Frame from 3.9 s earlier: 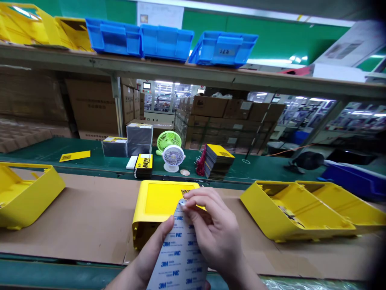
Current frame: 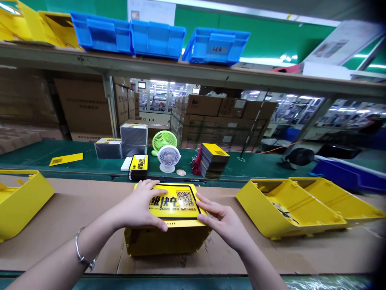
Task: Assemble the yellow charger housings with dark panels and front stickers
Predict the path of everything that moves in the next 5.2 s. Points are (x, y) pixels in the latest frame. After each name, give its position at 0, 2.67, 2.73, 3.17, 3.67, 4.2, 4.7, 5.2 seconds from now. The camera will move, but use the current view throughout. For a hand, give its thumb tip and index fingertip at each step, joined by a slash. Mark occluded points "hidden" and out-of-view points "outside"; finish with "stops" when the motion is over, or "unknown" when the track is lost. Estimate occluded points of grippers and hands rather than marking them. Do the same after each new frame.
yellow charger housing: (168, 224) (210, 216) (218, 215) (243, 214) (273, 206) (288, 206) (285, 208) (285, 208)
yellow charger housing: (288, 209) (288, 209) (288, 209) (288, 209) (327, 201) (338, 198) (326, 202) (326, 202)
yellow charger housing: (339, 201) (339, 201) (339, 201) (339, 201) (370, 197) (374, 192) (357, 191) (357, 191)
right hand: (200, 217)/(196, 200) (186, 248)/(188, 222) (193, 245)/(195, 223) (226, 239)/(230, 227) (260, 225)/(268, 217) (248, 189)/(251, 182) (213, 155)/(214, 153) (213, 155)/(213, 156)

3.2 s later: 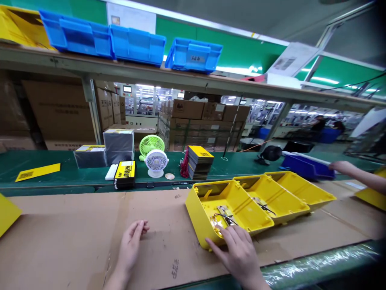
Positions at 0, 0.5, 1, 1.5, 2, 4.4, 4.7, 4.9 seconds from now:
yellow charger housing: (228, 212) (253, 201) (265, 199) (263, 202) stops
yellow charger housing: (274, 198) (292, 192) (300, 189) (294, 193) stops
yellow charger housing: (305, 188) (322, 186) (325, 180) (313, 181) stops
yellow QR panel with dark back and wire: (201, 151) (201, 151) (201, 151) (199, 150) (199, 150) (140, 238) (149, 243) (148, 257)
left hand: (144, 221)/(148, 222) (147, 222)/(152, 226) (150, 223)/(155, 227) (153, 222)/(156, 230) unknown
right hand: (214, 240)/(217, 228) (243, 221)/(249, 212) (231, 187)/(233, 181) (198, 157)/(199, 155) (198, 157)/(198, 158) unknown

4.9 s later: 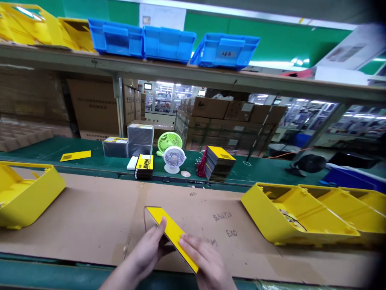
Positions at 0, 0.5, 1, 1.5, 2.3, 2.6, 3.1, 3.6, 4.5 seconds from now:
yellow charger housing: (25, 194) (18, 193) (62, 210) (157, 227) (183, 238) (183, 238) (183, 238) (183, 236) (182, 207)
yellow QR panel with dark back and wire: (172, 237) (219, 218) (229, 200) (205, 192) (176, 190) (177, 196) (172, 200) (175, 200) (185, 184)
left hand: (165, 218)/(178, 223) (44, 181)/(31, 178) (114, 206)/(116, 190) (142, 199)/(143, 177) (153, 187)/(157, 188) (158, 191)/(164, 188) (158, 190)/(163, 186) (157, 193)/(158, 194) (147, 198)/(158, 197)
right hand: (196, 258)/(180, 242) (231, 238)/(231, 227) (240, 217)/(242, 211) (221, 197)/(217, 189) (193, 190)/(192, 175) (180, 194)/(170, 180) (178, 194)/(182, 192) (164, 204)/(160, 204) (211, 204)/(207, 204)

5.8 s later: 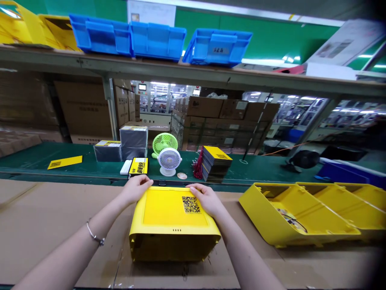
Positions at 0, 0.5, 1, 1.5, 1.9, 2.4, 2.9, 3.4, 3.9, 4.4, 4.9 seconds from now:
yellow charger housing: (174, 226) (174, 225) (173, 226) (174, 236) stops
yellow and black front sticker: (139, 166) (138, 168) (146, 149) (155, 281) outside (170, 283) (176, 282) (145, 234) (145, 218) (159, 244) (182, 218)
white 3M backing paper: hidden hidden (146, 149) (157, 273) outside (173, 273) (181, 270) (190, 255) hidden hidden hidden
yellow QR panel with dark back and wire: (174, 207) (166, 216) (166, 216) (166, 216) (166, 216) (166, 216) (166, 216) (166, 216) (166, 216) (166, 216) hidden
left hand: (152, 181)/(151, 184) (135, 186)/(138, 177) (129, 158)/(126, 154) (172, 235)/(176, 209) (175, 250)/(194, 238) (160, 232)/(195, 244) (180, 256)/(198, 240) (127, 195)/(166, 187) (119, 187)/(156, 177) (131, 205)/(163, 191) (164, 245)/(172, 196)
right hand: (189, 188)/(187, 188) (186, 193)/(186, 188) (187, 190)/(185, 190) (178, 219)/(173, 218) (188, 222)/(187, 224) (198, 235)/(194, 233) (193, 234)/(192, 227) (239, 262)/(238, 264) unknown

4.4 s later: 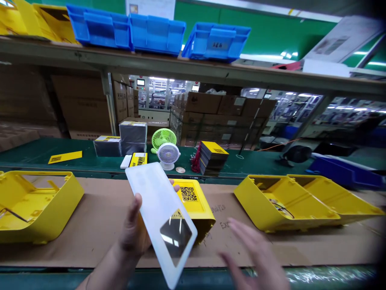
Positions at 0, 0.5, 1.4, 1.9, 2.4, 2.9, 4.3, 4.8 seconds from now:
yellow charger housing: (282, 204) (282, 204) (282, 204) (282, 204) (282, 204) (282, 204) (282, 204) (330, 198)
yellow charger housing: (184, 211) (184, 211) (184, 211) (184, 211) (184, 211) (184, 211) (244, 209) (275, 203)
yellow charger housing: (335, 199) (335, 199) (335, 199) (335, 199) (335, 199) (335, 199) (335, 199) (374, 196)
yellow and black front sticker: (162, 219) (181, 198) (174, 197) (174, 196) (172, 196) (170, 196) hidden hidden
left hand: (136, 189)/(164, 179) (165, 225)/(172, 183) (166, 213)/(168, 183) (168, 202)/(161, 179) (163, 205)/(161, 180) (154, 203)/(156, 181) (169, 240)/(174, 229) unknown
right hand: (231, 255)/(237, 229) (209, 200)/(210, 179) (204, 212)/(199, 195) (189, 177)/(185, 177) (187, 197)/(193, 179) (193, 205)/(191, 182) (223, 231)/(225, 216) (260, 221)/(266, 206)

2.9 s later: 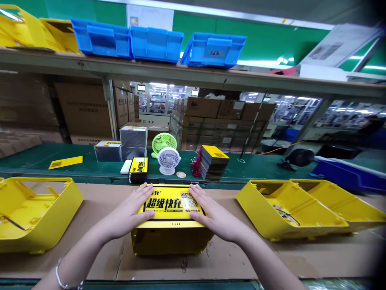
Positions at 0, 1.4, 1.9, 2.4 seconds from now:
yellow charger housing: (288, 210) (288, 210) (335, 206) (346, 205)
yellow charger housing: (173, 224) (244, 217) (278, 210) (290, 209)
yellow charger housing: (341, 204) (341, 204) (380, 204) (383, 200)
left hand: (153, 211)/(155, 188) (169, 250)/(174, 238) unknown
right hand: (193, 213)/(191, 189) (225, 240)/(227, 224) (264, 229)/(269, 213) (262, 205)/(271, 194)

